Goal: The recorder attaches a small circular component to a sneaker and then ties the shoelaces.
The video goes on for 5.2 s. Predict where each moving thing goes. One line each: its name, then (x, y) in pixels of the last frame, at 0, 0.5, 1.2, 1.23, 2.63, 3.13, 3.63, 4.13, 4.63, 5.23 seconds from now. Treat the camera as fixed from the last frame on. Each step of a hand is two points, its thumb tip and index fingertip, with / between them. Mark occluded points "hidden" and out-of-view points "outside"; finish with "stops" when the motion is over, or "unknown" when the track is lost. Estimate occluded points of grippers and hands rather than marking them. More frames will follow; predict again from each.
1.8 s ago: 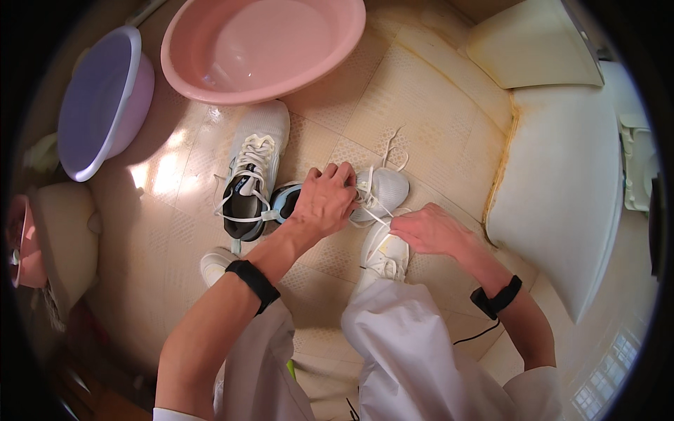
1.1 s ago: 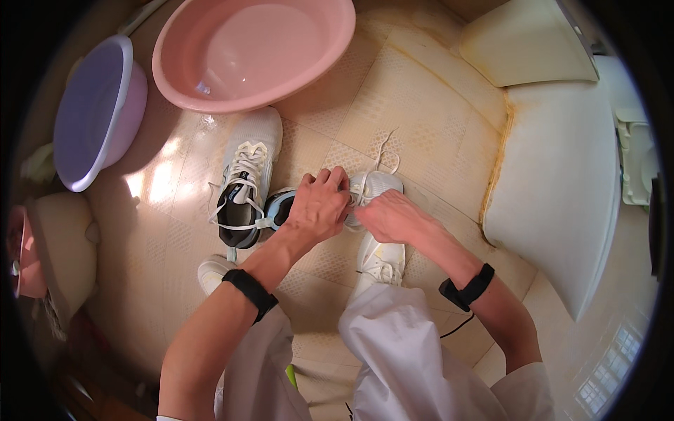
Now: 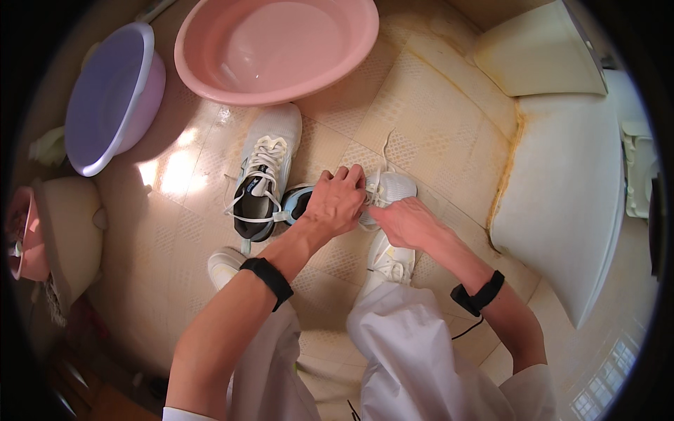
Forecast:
white shoelace: (375, 195) (387, 207) (374, 186) (374, 184) (382, 212) (370, 196) (387, 211) (376, 198) (357, 206) (365, 208)
left hand: (360, 207)/(357, 201) (362, 207)/(357, 196) (354, 205)/(352, 196) (355, 205)/(352, 197) (357, 205)/(354, 202) (357, 205)/(353, 202) (355, 200)/(351, 197) (353, 213)/(352, 196) (335, 228)/(330, 188) (329, 231)/(334, 221)
right hand: (389, 225)/(394, 223) (419, 236)/(430, 233) (376, 210)/(381, 209) (376, 211)/(380, 210) (411, 243)/(419, 242) (375, 206)/(379, 203) (418, 262)/(421, 260) (406, 208)/(411, 204) (365, 195)/(368, 192) (367, 199)/(371, 196)

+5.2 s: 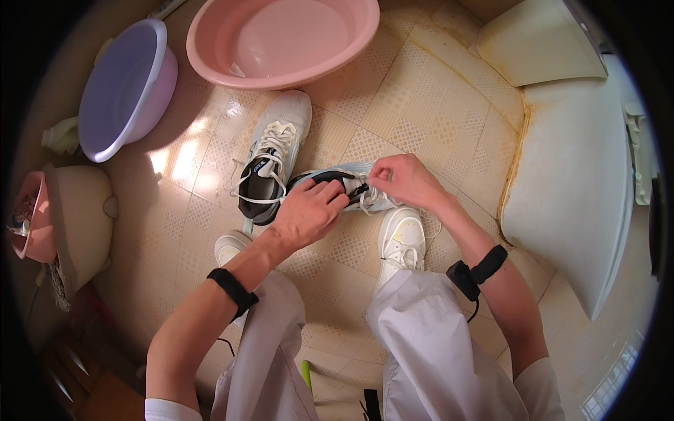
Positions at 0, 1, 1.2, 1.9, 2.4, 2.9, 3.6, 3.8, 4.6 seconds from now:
white shoelace: (372, 194) (369, 191) (377, 185) (379, 193) (384, 167) (382, 184) (382, 171) (375, 183) (386, 170)
left hand: (335, 218)/(340, 206) (343, 184)/(349, 180) (347, 182)/(356, 176) (352, 174)/(360, 166) (340, 174)/(354, 167) (350, 175)/(358, 168) (337, 178)/(350, 170) (344, 177)/(355, 170) (348, 186)/(351, 180)
right hand: (373, 185)/(377, 182) (376, 164)/(381, 161) (388, 161)/(393, 157) (379, 171)/(381, 166) (397, 140)/(401, 139) (376, 163)/(374, 159) (394, 141)/(384, 131) (370, 166)/(360, 159) (422, 140)/(417, 131)

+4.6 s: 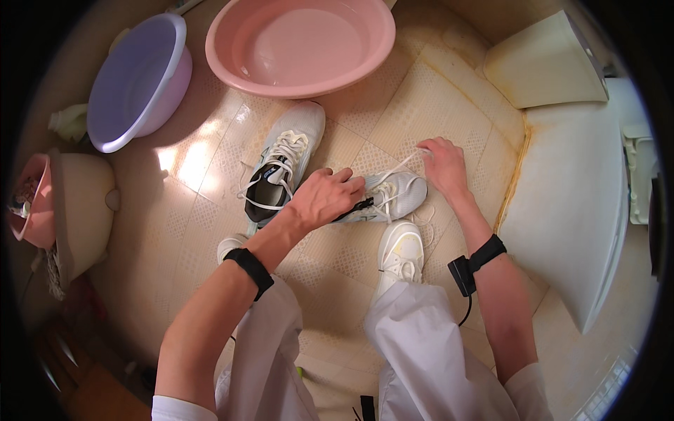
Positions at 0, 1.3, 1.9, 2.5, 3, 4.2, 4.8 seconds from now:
white and light blue sneaker: (361, 200) (353, 204) (343, 206) (350, 200) stops
white shoelace: (386, 185) (405, 180) (411, 177) (365, 192) (364, 199) (374, 203) (378, 183)
left hand: (350, 199)/(353, 193) (331, 202)/(341, 195) (327, 188)/(342, 181) (351, 217)/(347, 199) (348, 207)/(347, 196) (351, 216)/(346, 210) (349, 213)/(344, 211)
right hand: (423, 158)/(419, 148) (467, 158)/(473, 155) (367, 212)/(367, 203) (370, 212)/(372, 204) (366, 216)/(372, 207) (384, 225)/(392, 223) (359, 213)/(370, 215)

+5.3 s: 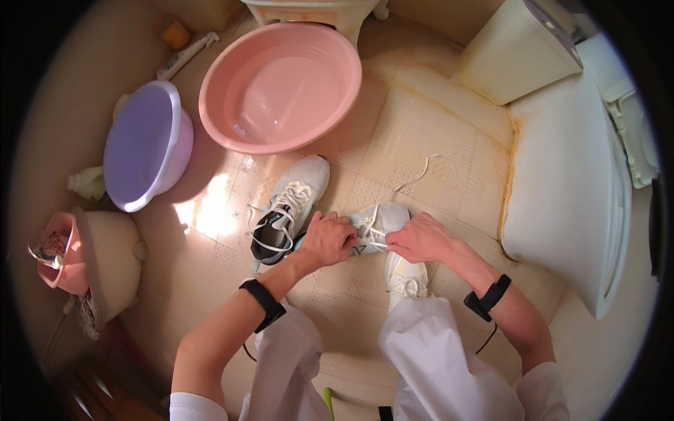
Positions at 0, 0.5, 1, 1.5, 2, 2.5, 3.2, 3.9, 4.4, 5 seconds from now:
white and light blue sneaker: (353, 232) (356, 231) (356, 232) (356, 225) (355, 224) (355, 226) (354, 224) (352, 226) (349, 224) (344, 213)
left hand: (353, 243)/(348, 241) (357, 244)/(351, 241) (356, 242)/(351, 240) (356, 236)/(352, 234) (354, 238)/(352, 236) (355, 237)/(352, 236) (361, 235)/(357, 233) (357, 238)/(353, 233) (351, 239)/(352, 228) (355, 224)/(349, 219)
right hand: (389, 252)/(397, 249) (371, 248)/(382, 245) (385, 263)/(397, 254) (377, 249)/(385, 244) (372, 244)/(387, 235) (393, 268)/(400, 268) (377, 239)/(387, 235) (373, 242)/(387, 233) (376, 248)/(382, 245) (421, 208)/(428, 203)

